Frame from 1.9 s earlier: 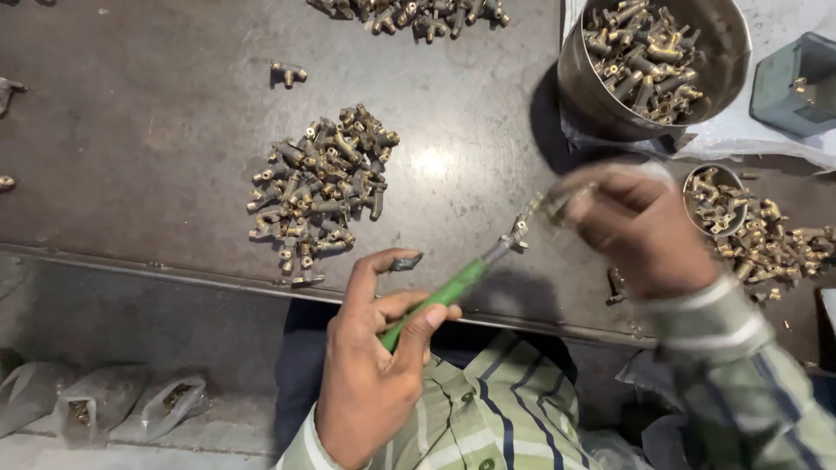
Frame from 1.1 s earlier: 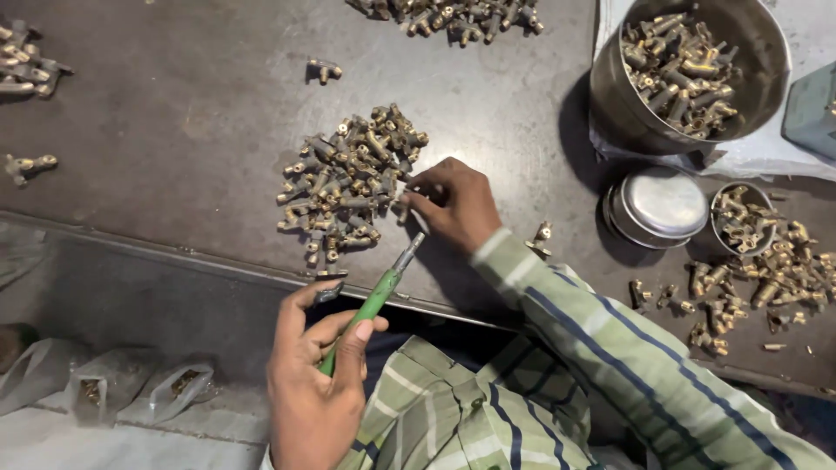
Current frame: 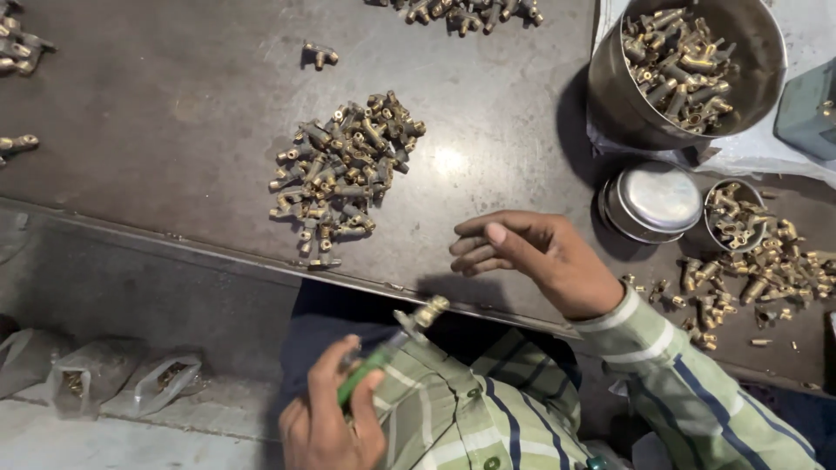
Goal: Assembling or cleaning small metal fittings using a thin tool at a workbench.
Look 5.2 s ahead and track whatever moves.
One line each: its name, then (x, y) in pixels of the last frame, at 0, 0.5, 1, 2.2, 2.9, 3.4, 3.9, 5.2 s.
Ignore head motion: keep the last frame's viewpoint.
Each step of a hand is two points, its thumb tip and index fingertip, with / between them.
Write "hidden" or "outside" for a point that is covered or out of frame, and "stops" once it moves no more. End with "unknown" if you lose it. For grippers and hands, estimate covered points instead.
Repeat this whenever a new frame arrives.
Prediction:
green-handled thin tool: (374, 362) (445, 298) (567, 324) (525, 297) (468, 278) (459, 299) (474, 285) (482, 297)
small brass valve fitting: (421, 317) (528, 218) hidden (583, 260) (567, 224) (571, 243) (550, 226) (604, 227)
left hand: (370, 372)/(345, 339) (430, 306)/(412, 263) (475, 321)/(452, 246) (512, 326)/(460, 235) (437, 293)/(431, 252) (437, 306)/(420, 261) (461, 295)/(448, 256) (467, 309)/(454, 265)
right hand: (489, 241)/(457, 235) (528, 213)/(502, 191) (544, 275)/(513, 264) (530, 248)/(508, 235) (577, 224)/(545, 191) (578, 251)/(549, 217) (565, 232)/(547, 216) (630, 200)/(629, 206)

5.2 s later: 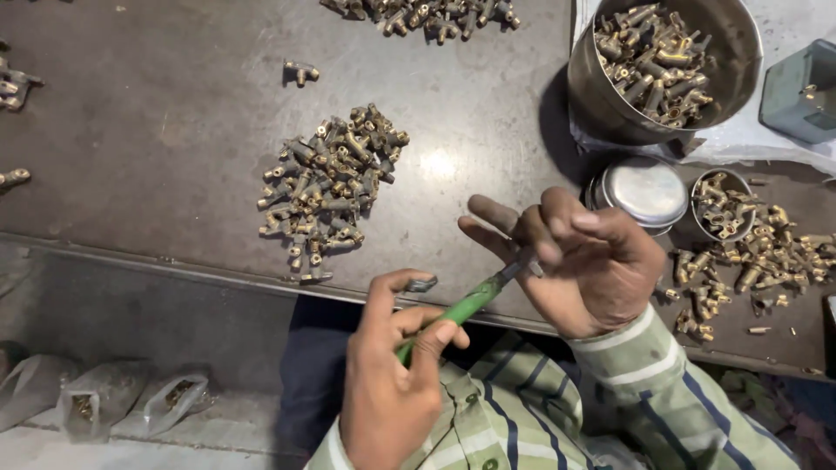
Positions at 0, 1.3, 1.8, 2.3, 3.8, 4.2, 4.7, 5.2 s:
green-handled thin tool: (460, 311) (426, 318) (426, 316) (429, 310) (377, 291) (422, 300) (366, 376) (421, 344)
small brass valve fitting: (526, 253) (517, 252) (511, 259) (525, 244) hidden hidden hidden hidden
small brass valve fitting: hidden hidden hidden hidden (444, 230) (463, 237) (399, 313) (453, 281)
left hand: (445, 324)/(431, 281) (415, 326)/(396, 283) (414, 332)/(399, 290) (421, 320)/(395, 268) (372, 312)/(353, 279) (402, 318)/(387, 286) (351, 390)/(335, 358) (407, 347)/(403, 311)
right hand: (584, 210)/(579, 217) (536, 252)/(524, 232) (544, 275)/(516, 251) (538, 251)/(527, 235) (453, 246)/(451, 241) (470, 265)/(473, 250) (424, 342)/(418, 316) (457, 280)/(442, 259)

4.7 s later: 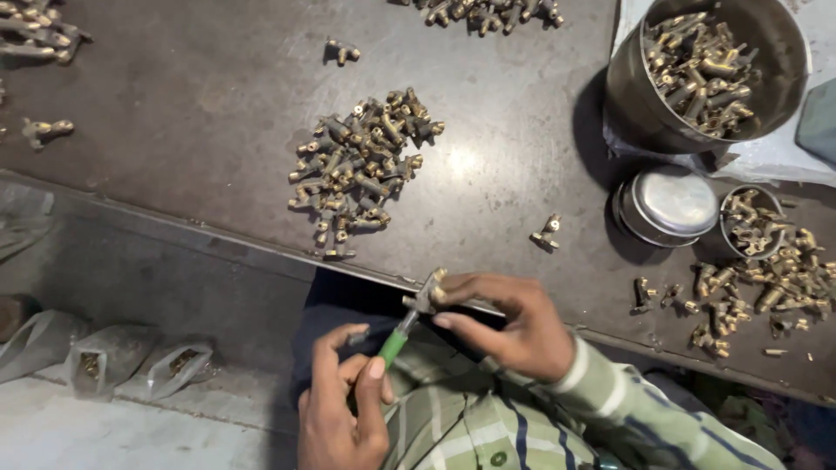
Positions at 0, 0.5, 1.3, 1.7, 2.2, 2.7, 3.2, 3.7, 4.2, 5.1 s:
green-handled thin tool: (389, 350) (445, 325) (494, 294) (472, 305) (428, 323) (398, 332) (475, 302) (599, 354) (613, 380) (562, 329)
small brass valve fitting: (427, 291) (485, 265) (511, 257) (525, 253) (486, 268) (451, 279) (515, 287) (594, 296) (601, 319) hidden
left hand: (373, 361)/(360, 329) (433, 326)/(429, 291) (489, 311)/(448, 251) (472, 316)/(445, 259) (435, 330)/(413, 277) (403, 336)/(371, 295) (468, 314)/(432, 255) (489, 332)/(471, 247) (458, 320)/(525, 252) (508, 332)/(465, 237)
right hand: (450, 322)/(447, 296) (489, 264)/(476, 242) (539, 263)/(501, 260) (559, 232)/(524, 223) (513, 253)/(478, 231) (465, 281)/(455, 256) (535, 273)/(505, 261) (557, 301)/(543, 267) (558, 326)/(536, 284) (538, 264)/(512, 253)

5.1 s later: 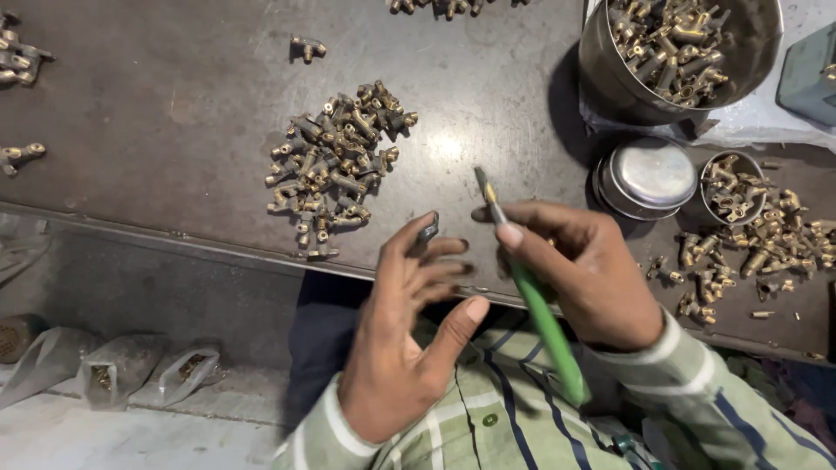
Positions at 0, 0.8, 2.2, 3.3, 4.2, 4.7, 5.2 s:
green-handled thin tool: (536, 300) (446, 257) (459, 263) (461, 278) (452, 267) (417, 264) (352, 271)
small brass valve fitting: hidden (529, 201) (525, 207) (596, 152) (529, 215) hidden hidden
small brass valve fitting: hidden hidden (403, 121) (403, 121) (403, 121) (403, 121) (405, 141)
left hand: (476, 306)/(429, 216) (423, 272)/(412, 236) (449, 282)/(437, 235) (430, 289)/(431, 248) (438, 277)/(417, 224) (405, 280)/(383, 238) (347, 290)/(317, 251)
right hand: (507, 237)/(483, 229) (551, 198)/(525, 172) (552, 197)/(534, 189) (630, 158)/(600, 165) (547, 210)/(531, 194) (597, 102)/(588, 96) (427, 143)/(417, 123)

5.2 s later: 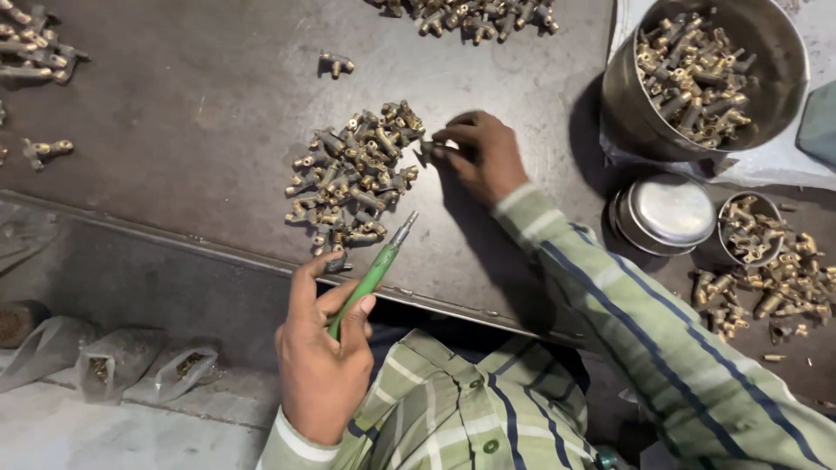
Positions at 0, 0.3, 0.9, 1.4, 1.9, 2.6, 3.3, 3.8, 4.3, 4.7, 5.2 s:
green-handled thin tool: (371, 278) (424, 261) (385, 350) (437, 307) (553, 320) (611, 361) (481, 260) (492, 273) (457, 287) (464, 290) (492, 294)
small brass valve fitting: (431, 151) (497, 203) (437, 301) (479, 248) hidden hidden hidden (561, 236) (554, 243) (554, 236) (562, 231)
left hand: (365, 296)/(338, 256) (410, 284)/(398, 241) (382, 363)/(347, 330) (421, 320)/(404, 278) (480, 321)/(453, 242) (498, 330)/(507, 251) (467, 293)/(440, 247) (448, 302)/(460, 277) (420, 300)/(412, 255) (445, 304)/(430, 256) (467, 305)/(472, 281)
right hand: (448, 153)/(439, 133) (505, 207)/(495, 190) (523, 237)/(512, 232) (486, 232)/(470, 211) (540, 275)/(518, 254) (571, 297)/(534, 263) (518, 232)/(500, 229) (573, 212)/(539, 197) (563, 238)/(542, 211) (562, 229)/(551, 216) (570, 222)/(554, 205)

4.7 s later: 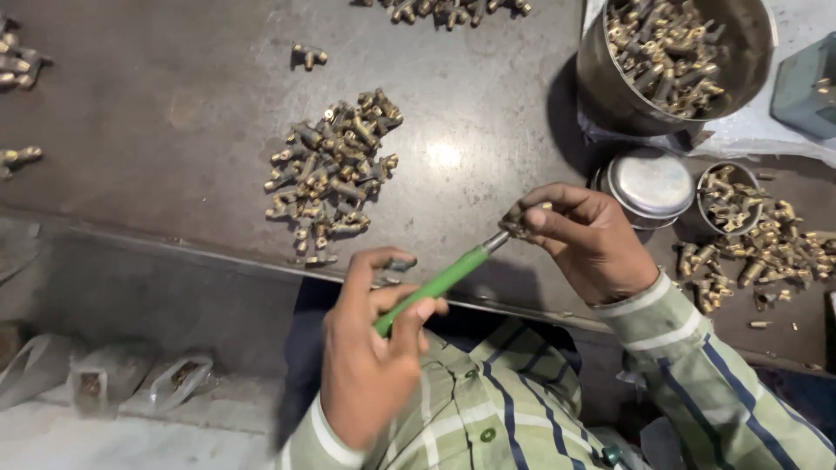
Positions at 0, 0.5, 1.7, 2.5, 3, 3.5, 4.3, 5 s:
green-handled thin tool: (441, 282) (471, 284) (443, 264) (440, 274) (428, 276) (375, 287) (434, 263) (379, 330)
small brass valve fitting: (524, 221) (527, 216) (518, 220) (509, 231) hidden hidden hidden hidden
small brass valve fitting: hidden hidden hidden hidden hidden hidden (484, 220) (421, 276)
small brass valve fitting: hidden hidden hidden (385, 170) (385, 170) (380, 169) (396, 182) (396, 182)
left hand: (423, 297)/(406, 250) (447, 297)/(451, 274) (395, 293)/(420, 266) (385, 308)/(409, 275) (413, 292)/(387, 251) (366, 304)/(339, 271) (419, 293)/(417, 251) (371, 343)/(347, 308)
right hand: (539, 216)/(528, 204) (546, 209)/(530, 193) (539, 212)/(519, 213) (524, 238)/(511, 229) (743, 63)/(744, 45) (407, 182)/(397, 159) (496, 228)/(484, 204) (448, 252)/(438, 228)

